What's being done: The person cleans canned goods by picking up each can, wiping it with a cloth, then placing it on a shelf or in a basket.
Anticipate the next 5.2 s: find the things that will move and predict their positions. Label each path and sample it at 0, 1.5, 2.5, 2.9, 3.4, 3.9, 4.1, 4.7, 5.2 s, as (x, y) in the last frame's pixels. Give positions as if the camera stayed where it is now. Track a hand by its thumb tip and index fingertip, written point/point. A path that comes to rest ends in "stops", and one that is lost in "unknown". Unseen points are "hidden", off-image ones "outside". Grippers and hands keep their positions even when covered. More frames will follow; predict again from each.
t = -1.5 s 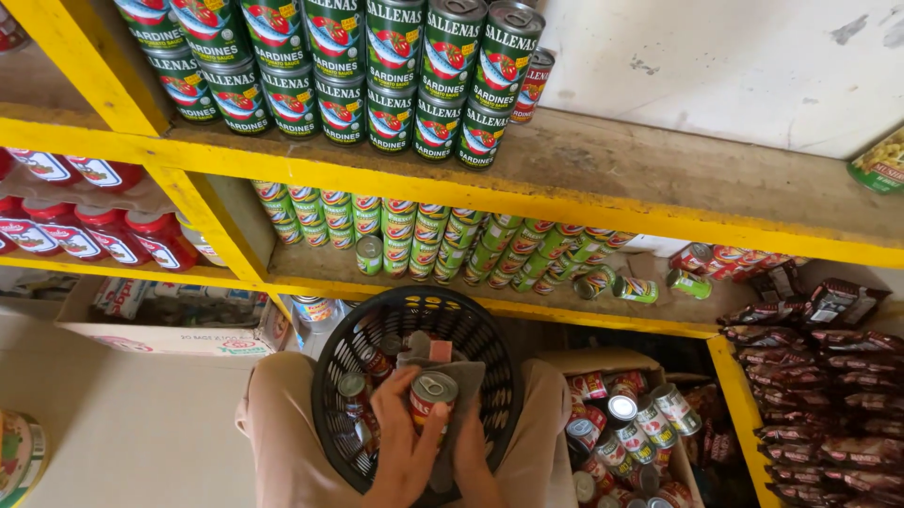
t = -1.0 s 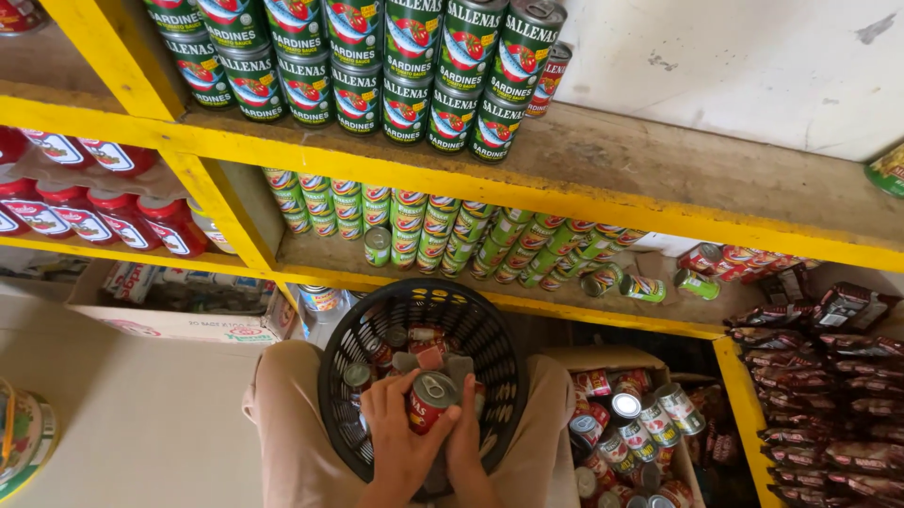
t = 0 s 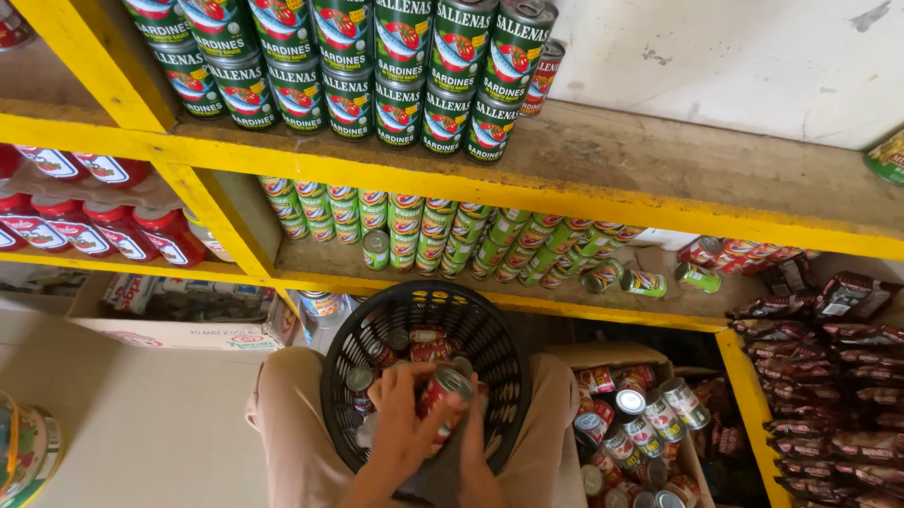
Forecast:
red sardine can: (445, 399) (437, 399) (458, 399) (442, 386) (440, 390) (440, 392) (448, 395) (462, 421) (431, 397)
gray cloth: (441, 463) (455, 367) (472, 383) (469, 372) (463, 380) (467, 393) (471, 383) (444, 476) (446, 450)
left hand: (455, 398)/(432, 366) (440, 389)/(426, 365) (464, 400)/(439, 366) (457, 395)/(427, 361) (446, 392)/(432, 365) (456, 401)/(424, 366) (457, 404)/(437, 370) (475, 452)/(457, 388) (455, 414)/(427, 367)
right hand: (476, 393)/(440, 382) (474, 376)/(444, 378) (495, 389)/(461, 381) (478, 389)/(450, 378) (474, 391)/(443, 385) (479, 402)/(454, 387) (485, 391)/(458, 383) (469, 412)/(451, 400) (468, 389)/(445, 388)

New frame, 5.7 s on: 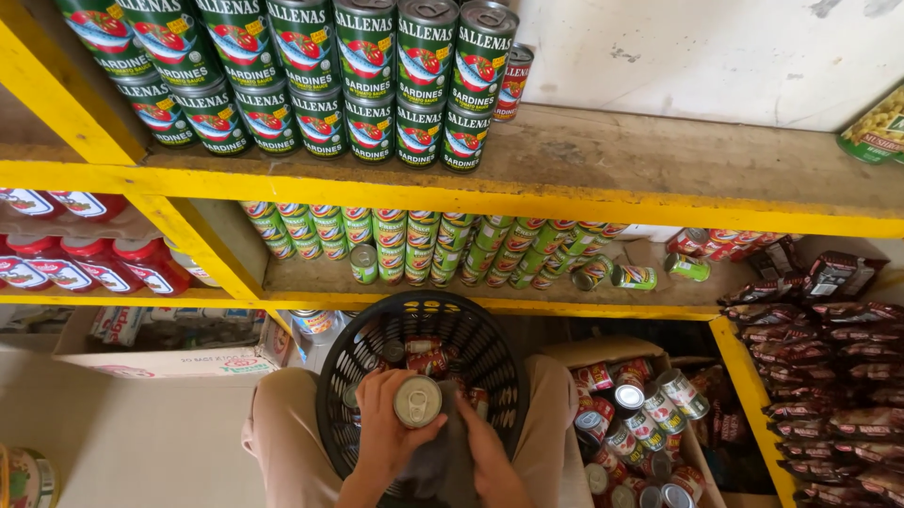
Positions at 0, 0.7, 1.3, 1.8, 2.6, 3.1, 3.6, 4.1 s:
red sardine can: (417, 404) (413, 406) (401, 399) (422, 425) (425, 441) (418, 426) stops
gray cloth: (444, 452) (451, 443) (448, 435) (431, 396) (423, 405) (438, 415) stops
left hand: (442, 417)/(408, 370) (441, 421)/(410, 374) (426, 409)/(393, 370) (442, 432)/(418, 403) (442, 450)/(435, 420) (433, 445)/(409, 405) (434, 446)/(411, 399) (439, 457)/(418, 410)
right hand: (461, 396)/(434, 403) (466, 390)/(438, 394) (475, 385)/(457, 389) (440, 399)/(431, 405) (437, 395)/(427, 406) (443, 397)/(450, 422) (447, 400)/(455, 415) (434, 407)/(435, 411)

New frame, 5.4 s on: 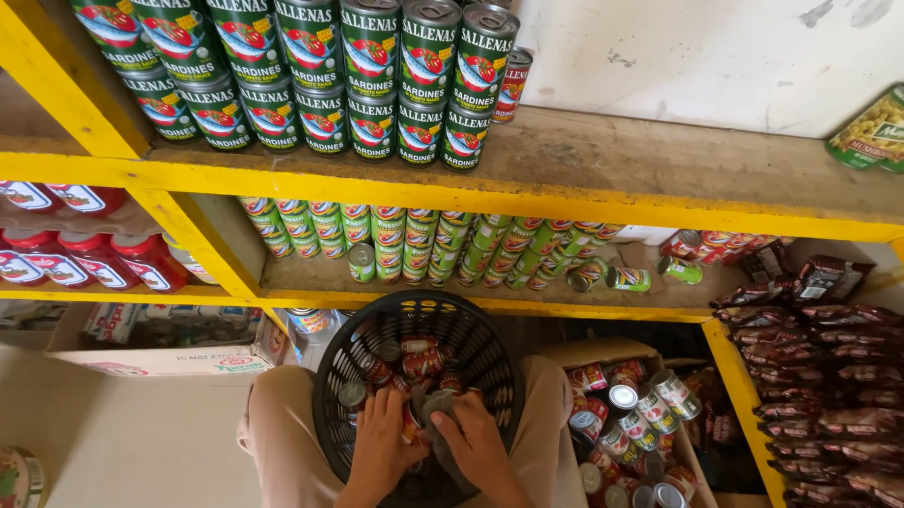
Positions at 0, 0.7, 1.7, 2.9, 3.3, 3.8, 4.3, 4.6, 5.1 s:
red sardine can: (410, 425) (403, 411) (413, 407) (578, 88) (560, 83) (558, 82) (556, 80) (554, 79) (538, 70)
gray cloth: (436, 418) (437, 422) (439, 446) stops
left hand: (422, 440)/(405, 401) (411, 432)/(403, 383) (424, 426)/(405, 380) (574, 111)/(566, 49) (552, 64)/(553, 53) (545, 78)/(546, 42) (552, 56)/(559, 21) (546, 53)/(553, 13) (544, 31)/outside
right hand: (436, 413)/(435, 415) (440, 398)/(445, 412) (414, 444)/(418, 404) (537, 127)/(574, 108) (530, 95)/(555, 70) (517, 92)/(542, 50) (521, 83)/(541, 46) (519, 95)/(546, 53) (555, 157)/(581, 122)

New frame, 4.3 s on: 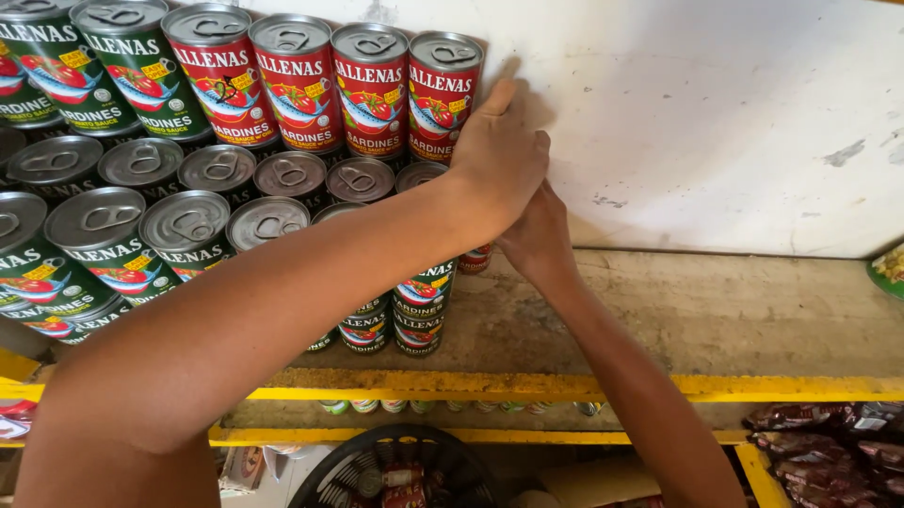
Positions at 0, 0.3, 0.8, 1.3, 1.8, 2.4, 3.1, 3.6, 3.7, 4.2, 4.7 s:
red sardine can: (516, 213) (515, 211) (483, 220) (483, 220) hidden hidden hidden hidden hidden hidden hidden
left hand: (513, 181)/(521, 140) (505, 177)/(513, 132) (487, 176)/(503, 139) outside outside outside outside outside outside outside outside
right hand: (478, 210)/(501, 167) (477, 221)/(509, 172) (522, 298)/(553, 255) outside outside outside outside outside outside outside outside

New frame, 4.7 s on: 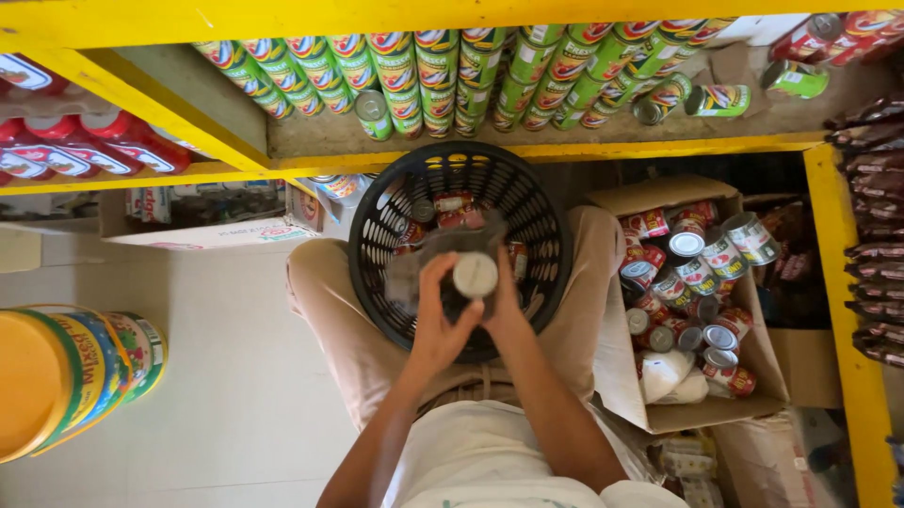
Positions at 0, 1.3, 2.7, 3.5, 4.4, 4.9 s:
gray cloth: (449, 251) (425, 239) (410, 247) (439, 257) (425, 276) (441, 284)
red sardine can: (475, 277) (432, 278) (440, 289) (451, 283) (424, 271) (433, 267)
left hand: (480, 301)/(453, 259) (431, 274)/(427, 255) (438, 277)/(426, 261) (470, 287)/(434, 251) (433, 266)/(416, 247) (438, 268)/(421, 248)
right hand: (501, 250)/(467, 249) (464, 245)/(458, 233) (466, 242)/(457, 231) (489, 248)/(455, 252) (455, 271)/(457, 247) (462, 281)/(464, 256)

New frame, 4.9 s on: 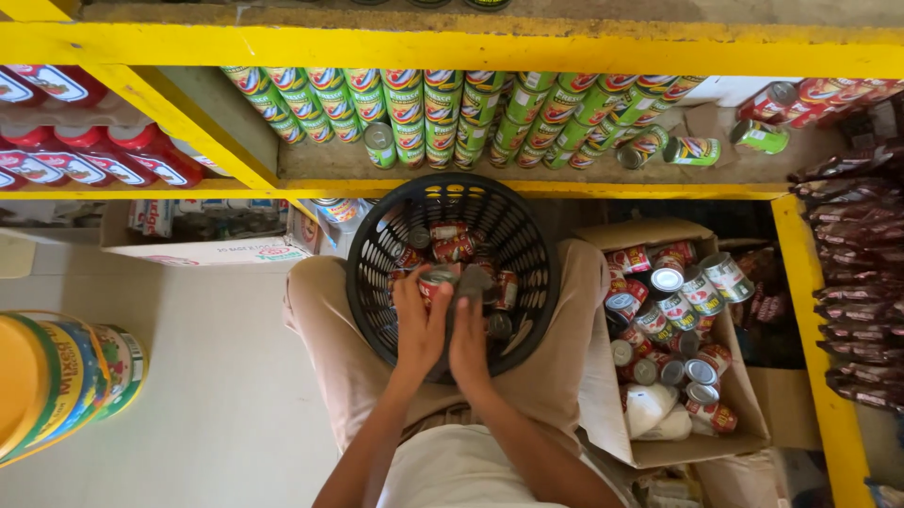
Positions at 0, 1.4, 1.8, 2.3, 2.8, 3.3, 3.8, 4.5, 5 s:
gray cloth: (473, 284) (475, 270) (473, 279) (459, 287) (466, 287) (465, 270) (459, 275) (453, 274) (463, 271)
red sardine can: (439, 286) (452, 298) (451, 300) (428, 296) (430, 301) (434, 305) (428, 304) (456, 319) (438, 300)
left hand: (444, 288)/(427, 269) (471, 302)/(438, 281) (468, 306)/(437, 283) (440, 298)/(415, 287) (439, 302)/(430, 301) (436, 297)/(437, 292) (431, 299)/(432, 293) (460, 310)/(450, 288) (448, 301)/(430, 282)
right hand: (465, 303)/(467, 279) (488, 279)/(467, 273) (484, 295)/(462, 287) (461, 313)/(459, 295) (461, 309)/(460, 290) (464, 294)/(459, 277) (458, 303)/(453, 283) (482, 284)/(451, 293) (474, 284)/(453, 279)

